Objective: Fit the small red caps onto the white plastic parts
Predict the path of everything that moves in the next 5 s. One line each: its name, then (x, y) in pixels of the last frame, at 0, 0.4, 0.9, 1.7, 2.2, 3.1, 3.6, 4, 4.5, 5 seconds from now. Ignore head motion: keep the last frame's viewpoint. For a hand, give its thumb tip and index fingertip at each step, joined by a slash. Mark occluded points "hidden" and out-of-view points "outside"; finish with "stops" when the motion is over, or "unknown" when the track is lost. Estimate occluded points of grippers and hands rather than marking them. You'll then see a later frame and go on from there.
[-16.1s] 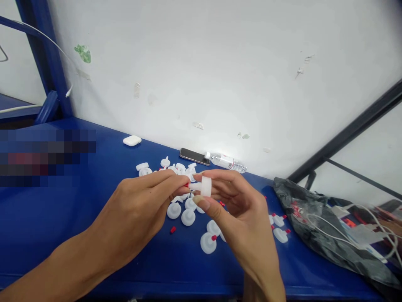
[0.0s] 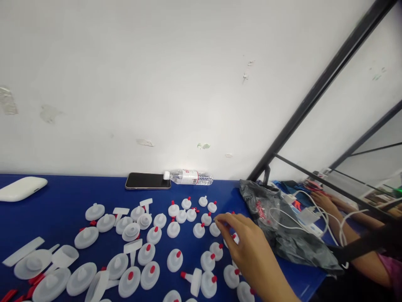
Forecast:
white plastic nozzle lid: (95, 211) (95, 211) (83, 216) (61, 224) (85, 228) (121, 261) (120, 265) (120, 263) (121, 266) (124, 263)
small red cap: hidden hidden hidden (197, 217) (195, 211) (142, 273) hidden hidden hidden hidden
white plastic nozzle lid: hidden (192, 215) (158, 232) (156, 240) stops
right hand: (219, 222)/(214, 223) (193, 210)/(192, 214) (169, 235)/(164, 238) (201, 205)/(200, 209) (197, 208)/(196, 212) (148, 278)/(137, 278) (172, 276)/(168, 278) unknown

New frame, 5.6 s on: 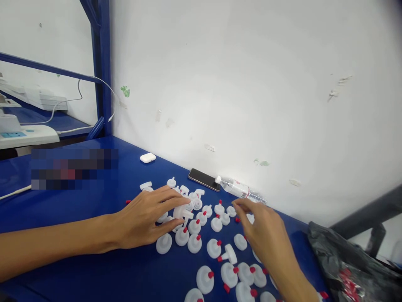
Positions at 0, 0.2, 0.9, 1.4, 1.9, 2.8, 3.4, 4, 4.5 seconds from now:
white plastic nozzle lid: (180, 211) (180, 212) (180, 213) (181, 224) (181, 228) (185, 248) (235, 207) (252, 203) hidden
small red cap: (237, 221) (237, 221) (237, 221) (203, 231) (194, 232) (185, 268) hidden hidden hidden
left hand: (180, 219)/(190, 203) (179, 220)/(190, 205) (178, 221)/(190, 205) (182, 234)/(193, 215) (182, 238)/(193, 219) (176, 242)/(189, 239) (170, 221)/(188, 223) stops
right hand: (236, 207)/(231, 207) (247, 216)/(242, 216) (238, 206)/(239, 212) (198, 232)/(200, 232) (191, 236)/(192, 236) (176, 283)/(180, 235) (230, 204)/(224, 201) (248, 197)/(242, 198) (241, 196)/(240, 206)

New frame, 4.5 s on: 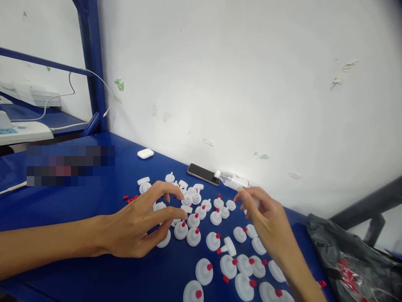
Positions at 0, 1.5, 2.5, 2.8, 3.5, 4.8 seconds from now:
white plastic nozzle lid: hidden (192, 223) (179, 226) stops
small red cap: hidden hidden hidden hidden (216, 211) (190, 225)
left hand: (166, 215)/(184, 219) (175, 231)/(195, 210) (178, 227)/(192, 221) (178, 227)/(192, 221) (178, 226)/(191, 221) (177, 229)/(190, 223)
right hand: (240, 189)/(238, 199) (205, 220)/(201, 221) (228, 208)/(219, 201) (230, 208)/(220, 205) (226, 213)/(217, 206) (190, 229)/(187, 228)

